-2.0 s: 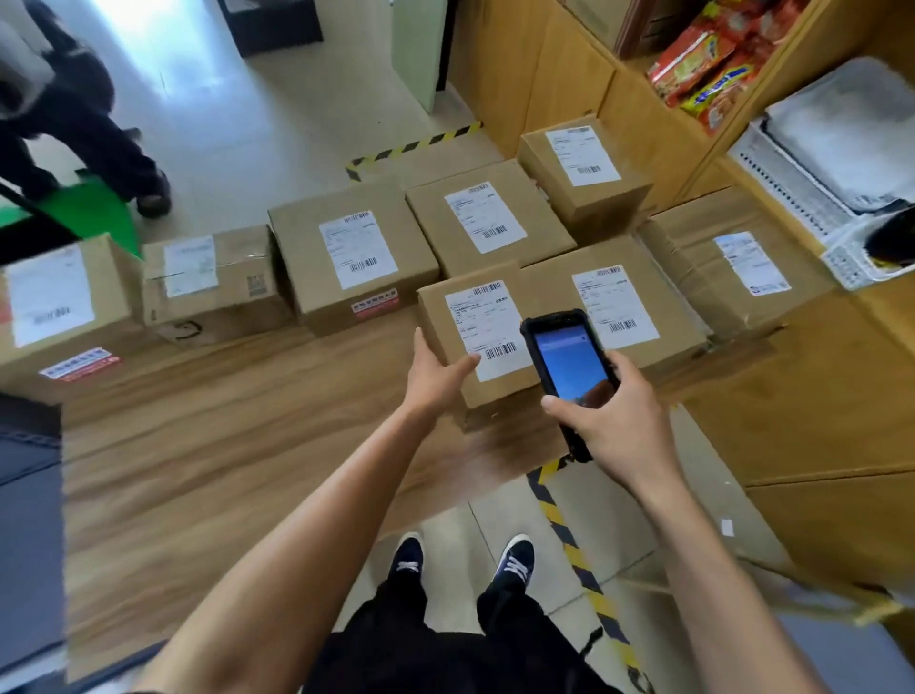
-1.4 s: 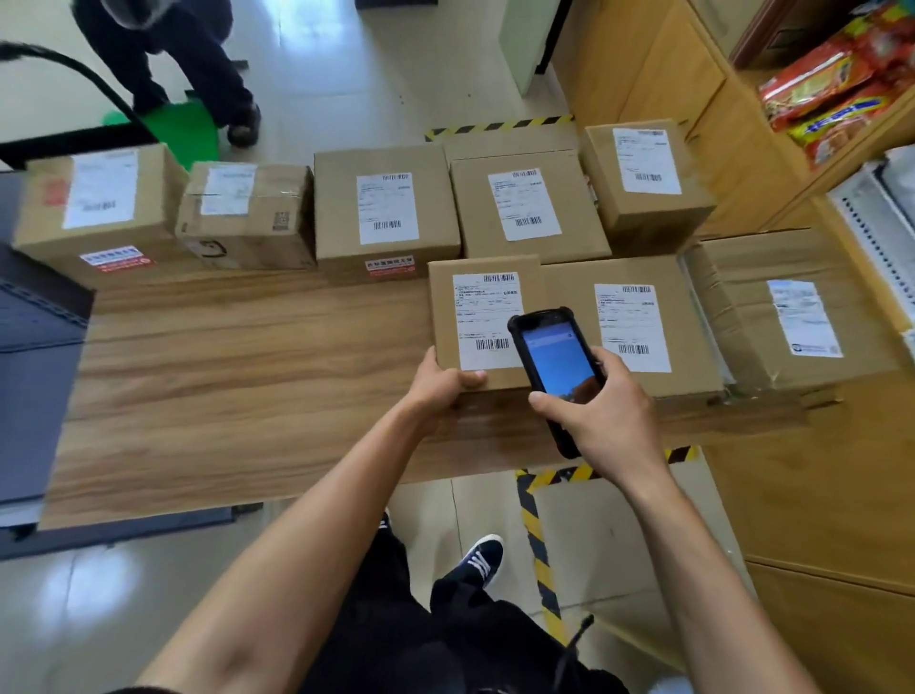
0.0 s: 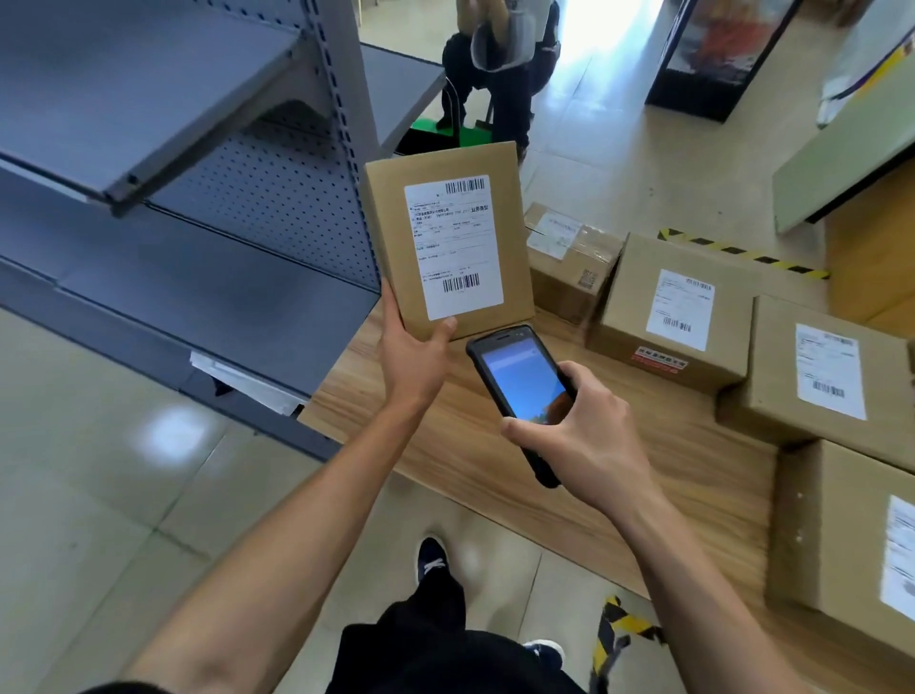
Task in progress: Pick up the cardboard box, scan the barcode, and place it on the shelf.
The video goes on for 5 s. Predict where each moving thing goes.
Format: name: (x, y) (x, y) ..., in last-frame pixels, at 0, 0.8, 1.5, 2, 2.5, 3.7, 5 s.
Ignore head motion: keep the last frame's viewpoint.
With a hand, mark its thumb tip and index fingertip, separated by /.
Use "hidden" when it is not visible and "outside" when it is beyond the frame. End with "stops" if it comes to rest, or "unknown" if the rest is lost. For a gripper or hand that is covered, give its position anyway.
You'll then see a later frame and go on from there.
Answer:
small tall cardboard box with white label: (450, 240) (447, 293) (109, 552) outside outside outside outside
black handheld barcode scanner: (523, 389) (590, 465) outside outside outside outside outside
left hand: (451, 320)/(396, 277) (460, 374)/(390, 334) (176, 646)/(113, 637) outside outside outside outside
right hand: (508, 423)/(541, 385) (563, 506)/(610, 467) outside/(353, 681) outside outside outside outside

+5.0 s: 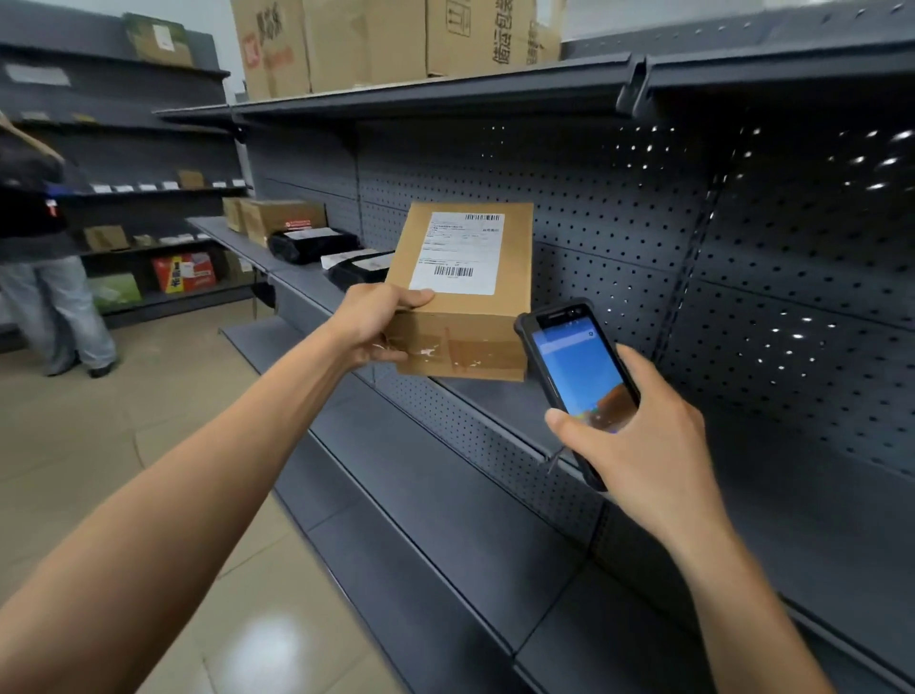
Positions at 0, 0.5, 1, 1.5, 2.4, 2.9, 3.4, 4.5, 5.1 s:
small tall cardboard box with white label: (460, 286) (475, 302) (465, 291) (465, 291) (444, 312) hidden hidden hidden hidden
black handheld barcode scanner: (580, 378) (515, 322) (494, 317) (501, 328) outside hidden hidden hidden hidden
left hand: (431, 298)/(419, 300) (455, 282)/(447, 291) (475, 268)/(457, 280) (466, 263)/(462, 263) (725, 510)/(752, 451) unknown
right hand: (551, 412)/(600, 354) (491, 348)/(525, 309) (477, 345)/(486, 305) (482, 352)/(501, 327) outside unknown

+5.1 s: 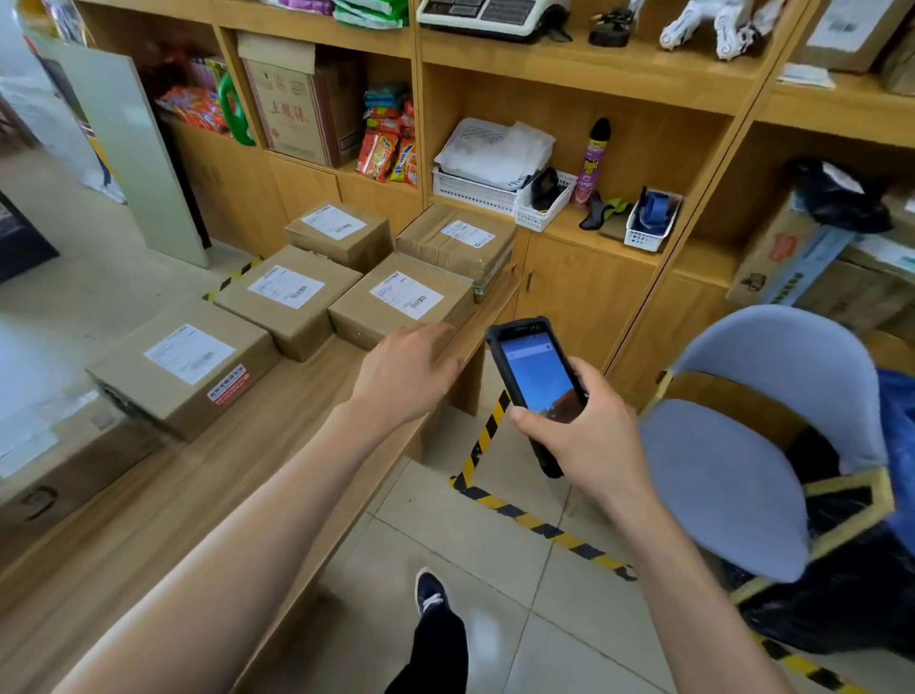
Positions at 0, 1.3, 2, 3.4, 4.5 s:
wide flat cardboard box with white label: (402, 301) (402, 301) (404, 306) (217, 342) (248, 665)
black handheld barcode scanner: (539, 379) (464, 251) (467, 282) (368, 319) (387, 441)
left hand: (458, 353)/(450, 324) (401, 313)/(354, 317) (415, 331)/(400, 348) (268, 391)/(223, 427) outside
right hand: (508, 406)/(547, 368) (463, 253)/(465, 249) (469, 290)/(468, 281) (384, 331)/(362, 306) (423, 461)/(387, 432)

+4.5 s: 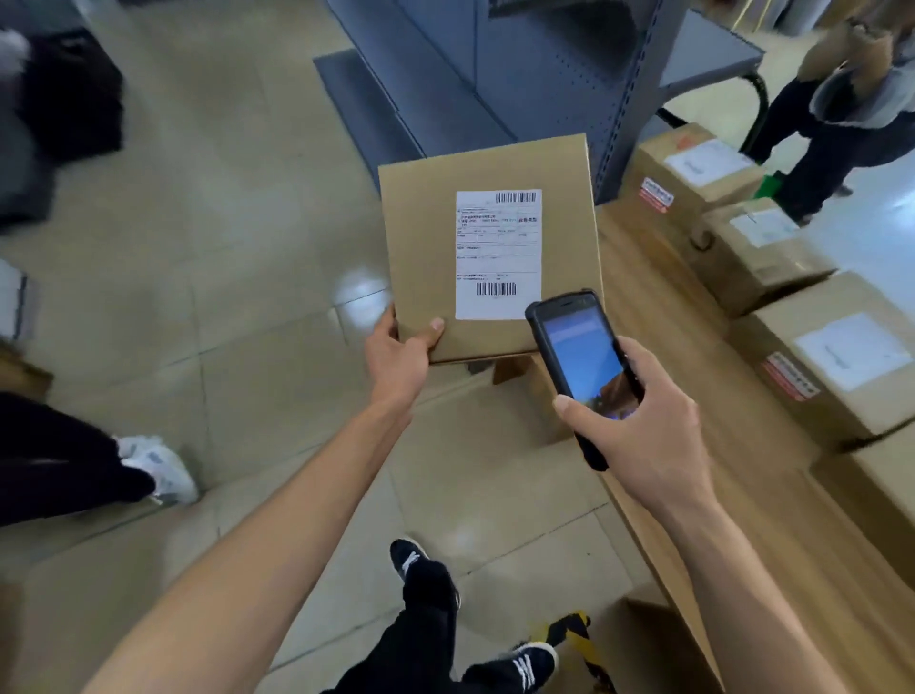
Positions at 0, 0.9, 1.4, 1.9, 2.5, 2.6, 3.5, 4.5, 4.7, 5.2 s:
wide flat cardboard box with white label: (493, 250) (236, 85) outside outside outside outside outside outside outside outside
black handheld barcode scanner: (586, 363) (310, 127) outside outside outside outside outside outside outside outside
left hand: (438, 324)/(422, 305) (222, 172)/(202, 155) (222, 52)/(204, 36) outside outside outside outside outside outside outside
right hand: (554, 402)/(592, 357) (297, 172)/(310, 126) (298, 37)/outside outside outside outside outside outside outside outside

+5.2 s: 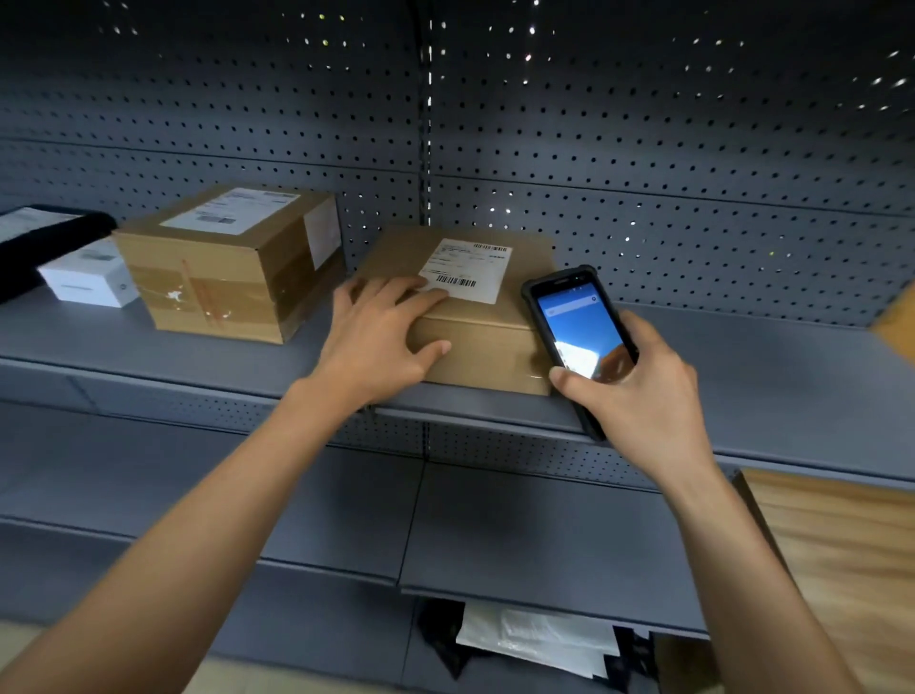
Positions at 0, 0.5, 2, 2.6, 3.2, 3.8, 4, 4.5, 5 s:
wide flat cardboard box with white label: (457, 303) (432, 290) stops
black handheld barcode scanner: (582, 333) (734, 365) outside outside outside outside outside outside outside
left hand: (447, 342)/(441, 290) (591, 367)/(595, 329) outside outside outside outside outside outside outside
right hand: (552, 369)/(589, 326) (694, 405)/(762, 378) outside outside outside outside outside outside outside

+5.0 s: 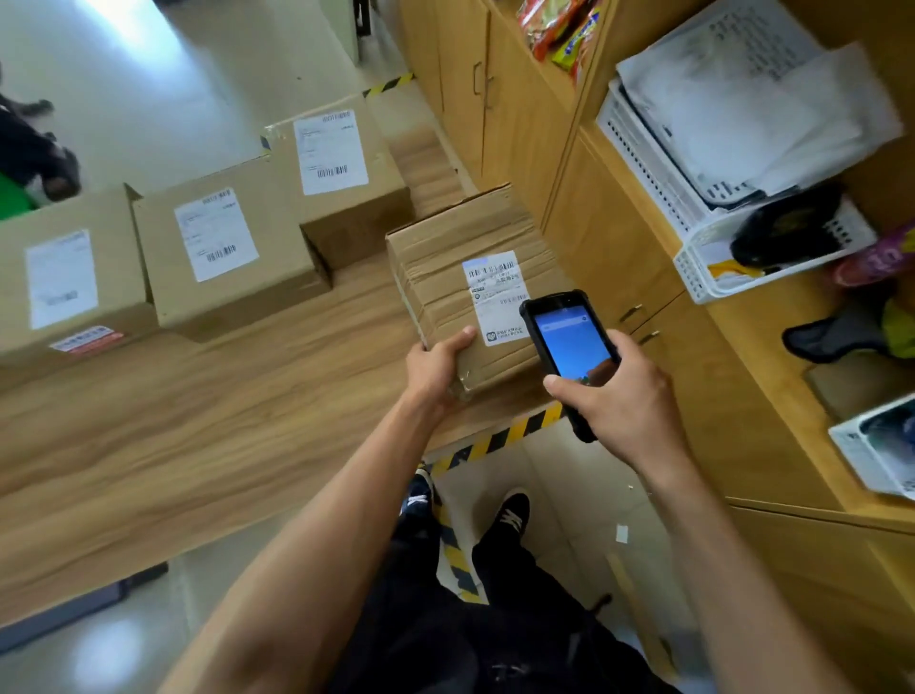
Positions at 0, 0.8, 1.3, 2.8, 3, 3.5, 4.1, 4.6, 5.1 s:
creased cardboard box with white tape: (480, 291) (260, 271) (94, 330) hidden hidden hidden hidden hidden hidden
black handheld barcode scanner: (572, 348) (394, 355) (234, 419) hidden hidden hidden hidden hidden hidden
left hand: (475, 332)/(453, 341) (282, 356)/(229, 354) (128, 408)/(69, 424) unknown
right hand: (546, 377)/(592, 360) (379, 400)/(407, 343) (230, 468)/(249, 401) unknown

